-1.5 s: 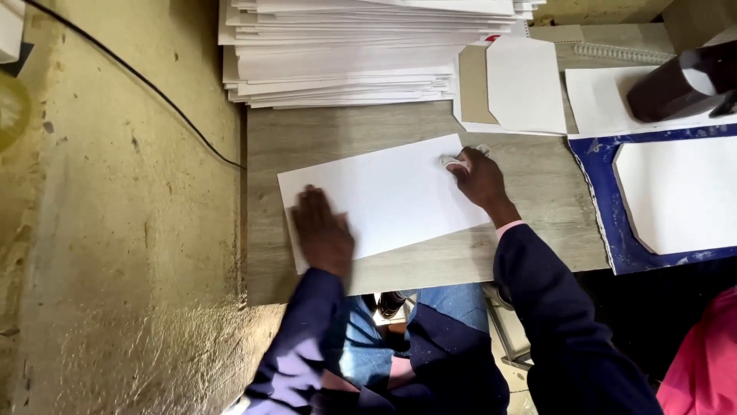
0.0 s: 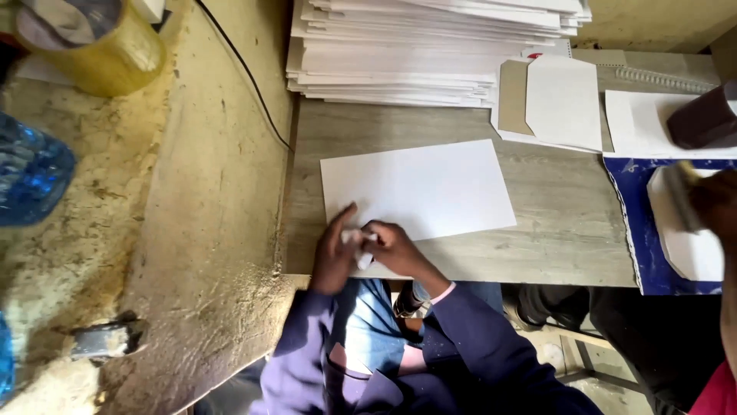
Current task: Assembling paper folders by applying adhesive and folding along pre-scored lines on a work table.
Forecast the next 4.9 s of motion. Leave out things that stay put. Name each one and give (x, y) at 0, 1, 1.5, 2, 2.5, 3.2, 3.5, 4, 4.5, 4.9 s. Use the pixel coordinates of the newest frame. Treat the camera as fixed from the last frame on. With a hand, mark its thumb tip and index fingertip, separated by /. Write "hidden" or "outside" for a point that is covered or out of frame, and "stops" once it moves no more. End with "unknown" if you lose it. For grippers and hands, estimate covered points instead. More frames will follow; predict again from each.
white paper-covered cardboard folder: (417, 194) (459, 213) (639, 145) outside outside stops
white paper-covered cardboard folder: (548, 104) (548, 104) (548, 104) (548, 104) (548, 104) (551, 107) (553, 118) (522, 249) (437, 279) (450, 273)
small white cloth: (362, 246) (310, 233) (373, 243) (376, 240) (377, 240) (376, 240) (390, 205) (445, 133) stops
left hand: (357, 233)/(354, 209) (296, 242)/(303, 226) (364, 243)/(357, 223) (369, 240)/(361, 221) (370, 237)/(362, 219) (373, 236)/(366, 219) (392, 205)/(381, 188) (443, 304)/(435, 310) (402, 289)/(398, 276) (402, 275)/(397, 265)
right hand: (360, 245)/(359, 242) (460, 271)/(452, 249) outside outside (439, 124)/(438, 111) (586, 118)/(593, 132) (584, 142)/(585, 141) (573, 263)/(568, 245) (492, 261)/(483, 239) (516, 251)/(498, 239)

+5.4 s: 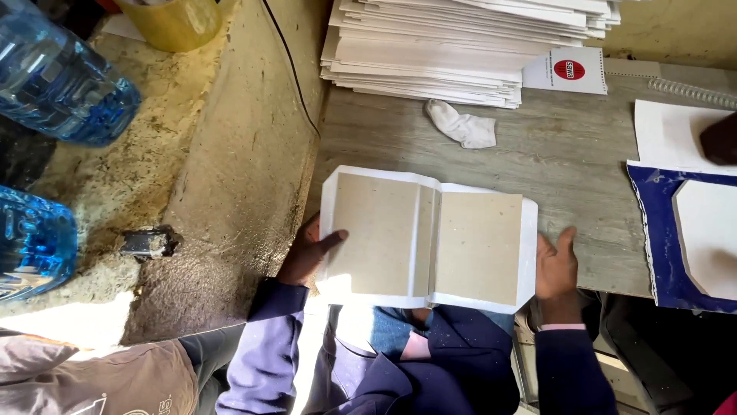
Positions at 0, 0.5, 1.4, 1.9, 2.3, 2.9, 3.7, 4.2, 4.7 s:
white paper-covered cardboard folder: (428, 241) (429, 234) (431, 218) (432, 223) (428, 221) (426, 218) (418, 218) (419, 218) (405, 218)
small white cloth: (462, 126) (462, 126) (462, 126) (462, 126) (462, 126) (462, 126) (462, 126) (462, 126) (440, 121)
left hand: (346, 230)/(345, 210) (349, 180)/(346, 177) (372, 176)/(373, 167) (423, 207)/(423, 194) (422, 200)/(422, 179) (404, 194)/(398, 176) (381, 188)/(367, 169) (380, 186)/(372, 171) (386, 187)/(383, 172)
right hand: (564, 225)/(531, 224) (515, 203)/(514, 198) (446, 194)/(454, 171) (434, 201)/(439, 182) (426, 201)/(433, 190) (425, 200)/(448, 188) (437, 198)/(460, 187) (460, 196)/(491, 183) (447, 142)/(449, 126)

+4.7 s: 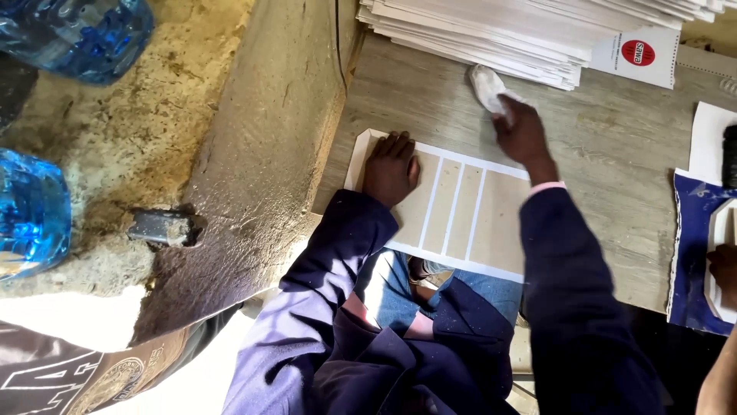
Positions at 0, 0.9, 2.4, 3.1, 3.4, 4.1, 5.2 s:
white paper-covered cardboard folder: (449, 207) (455, 208) (466, 238) (546, 201) (452, 192) stops
small white cloth: (491, 92) (512, 149) (451, 74) stops
left hand: (417, 159)/(415, 142) (413, 159)/(415, 145) (427, 204)/(419, 196) (426, 206)/(420, 203) (390, 125)/(383, 122) (451, 164)/(455, 142) (438, 159)/(423, 136)
right hand: (493, 118)/(498, 99) (515, 179)/(515, 170) (424, 190)/(425, 174) (655, 122)/(655, 114) (548, 162)/(548, 155) (453, 166)/(459, 152) (464, 161)/(479, 154)

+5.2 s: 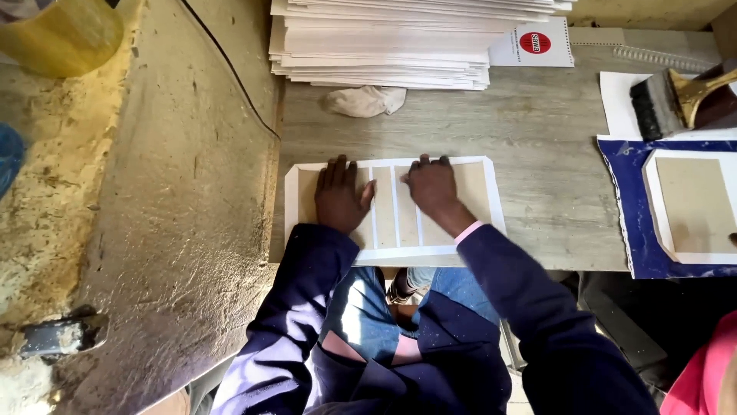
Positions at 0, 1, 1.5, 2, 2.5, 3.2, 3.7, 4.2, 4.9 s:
white paper-covered cardboard folder: (394, 209) (393, 210) (391, 219) (391, 218) (395, 217) (408, 303) (414, 251) (407, 251) (407, 257)
small white cloth: (365, 101) (403, 153) (376, 165) (448, 160) (335, 152) (320, 126) stops
left hand: (373, 184)/(353, 166) (338, 180)/(334, 169) (332, 180)/(332, 172) (334, 181)/(333, 168) (346, 200)/(341, 205) (318, 237)/(326, 227) (356, 151)/(361, 149) (348, 152)/(353, 147) (343, 174)/(347, 165)
right hand: (402, 179)/(415, 168) (404, 161)/(406, 163) (377, 178)/(380, 175) (451, 169)/(457, 163) (315, 167)/(320, 163) (433, 204)/(425, 201) (464, 145)/(466, 142) (469, 142)/(465, 145) (463, 145)/(461, 150)

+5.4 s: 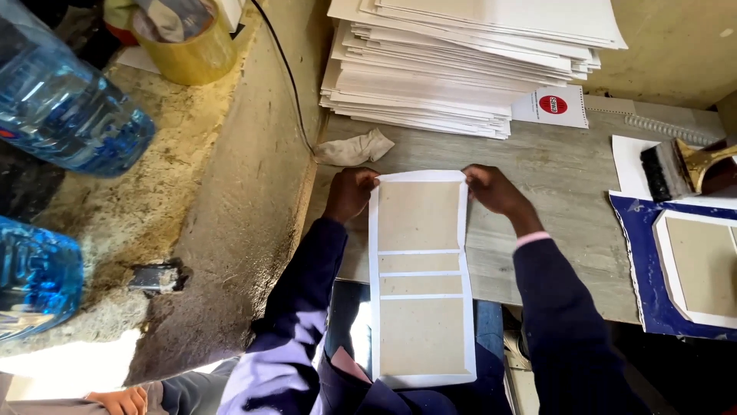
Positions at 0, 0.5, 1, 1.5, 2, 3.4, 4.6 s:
small white cloth: (355, 149) (355, 149) (355, 149) (350, 147) (494, 178) (515, 172) (515, 172)
left hand: (378, 181)/(380, 178) (387, 212)/(387, 199) (389, 207)/(391, 195) (395, 209)/(394, 199) (387, 205)/(392, 197) (360, 193)/(365, 189) (370, 192)/(371, 186)
right hand: (468, 184)/(459, 182) (393, 205)/(402, 187) (404, 211)/(435, 185) (372, 171)/(361, 157) (498, 207)/(494, 188) (469, 210)/(464, 207) (476, 191)/(473, 190)

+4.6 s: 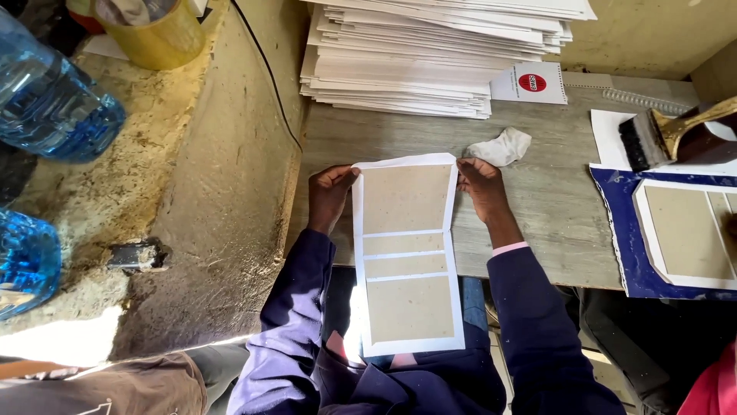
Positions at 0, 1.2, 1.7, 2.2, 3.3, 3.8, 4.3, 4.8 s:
white paper-covered cardboard folder: (405, 254) (409, 260) (405, 253) (405, 249) (406, 253) (428, 270) (410, 235) (398, 173)
small white cloth: (500, 148) (500, 148) (500, 148) (500, 148) (362, 150) (498, 181) (502, 191) (560, 181)
left hand: (355, 169)/(356, 164) (364, 172)/(371, 167) (374, 191)/(377, 177) (381, 179)/(382, 166) (391, 198)/(387, 193) (359, 274)/(357, 276) (390, 228)/(392, 216) (418, 245)/(426, 190)
right hand: (460, 163)/(457, 163) (457, 172)/(447, 169) (389, 188)/(398, 171) (398, 185)/(420, 169) (356, 176)/(359, 174) (479, 198)/(484, 202) (503, 200)/(505, 200) (573, 193)/(583, 184)

